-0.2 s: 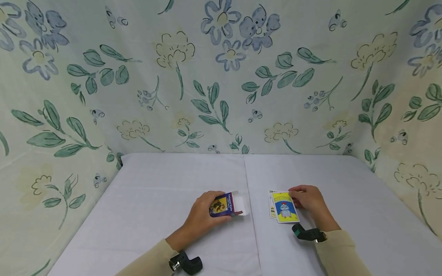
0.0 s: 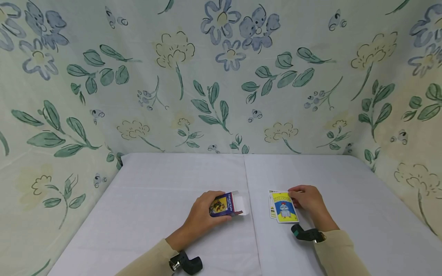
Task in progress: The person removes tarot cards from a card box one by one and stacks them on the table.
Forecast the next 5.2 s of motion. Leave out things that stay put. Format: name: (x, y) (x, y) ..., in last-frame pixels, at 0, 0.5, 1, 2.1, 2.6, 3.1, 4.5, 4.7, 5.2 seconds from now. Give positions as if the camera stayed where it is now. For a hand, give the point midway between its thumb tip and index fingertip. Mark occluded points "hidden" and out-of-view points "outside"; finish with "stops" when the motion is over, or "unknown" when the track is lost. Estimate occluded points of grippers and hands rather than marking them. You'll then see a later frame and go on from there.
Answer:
yellow and blue tarot card: (285, 207) (285, 207) (284, 208) (282, 207) (280, 206) (280, 206) (276, 203) stops
right hand: (295, 194) (296, 195) (295, 195) (289, 204) (284, 205) (276, 204) (270, 201) (272, 198) (276, 200)

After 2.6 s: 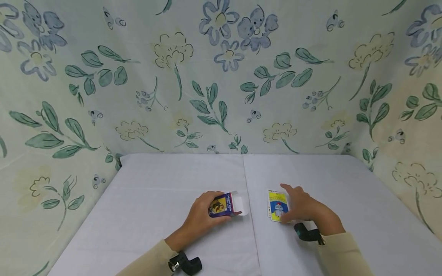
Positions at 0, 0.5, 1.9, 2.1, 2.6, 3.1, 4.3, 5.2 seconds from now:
right hand: (283, 205) (275, 204) (269, 201) (272, 198) (275, 200) (277, 206) (240, 207) (241, 211)

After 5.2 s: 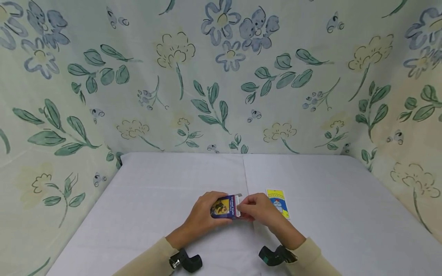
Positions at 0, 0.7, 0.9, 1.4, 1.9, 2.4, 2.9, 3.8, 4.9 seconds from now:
white tarot card with yellow arc and colorful figure: hidden (240, 200) (242, 198) (245, 196) (247, 193) (245, 195) (248, 193) (263, 189) (279, 197)
right hand: (241, 209) (253, 201) (258, 198) (263, 195) (266, 189) (264, 186) (267, 184) (281, 178) (294, 184)

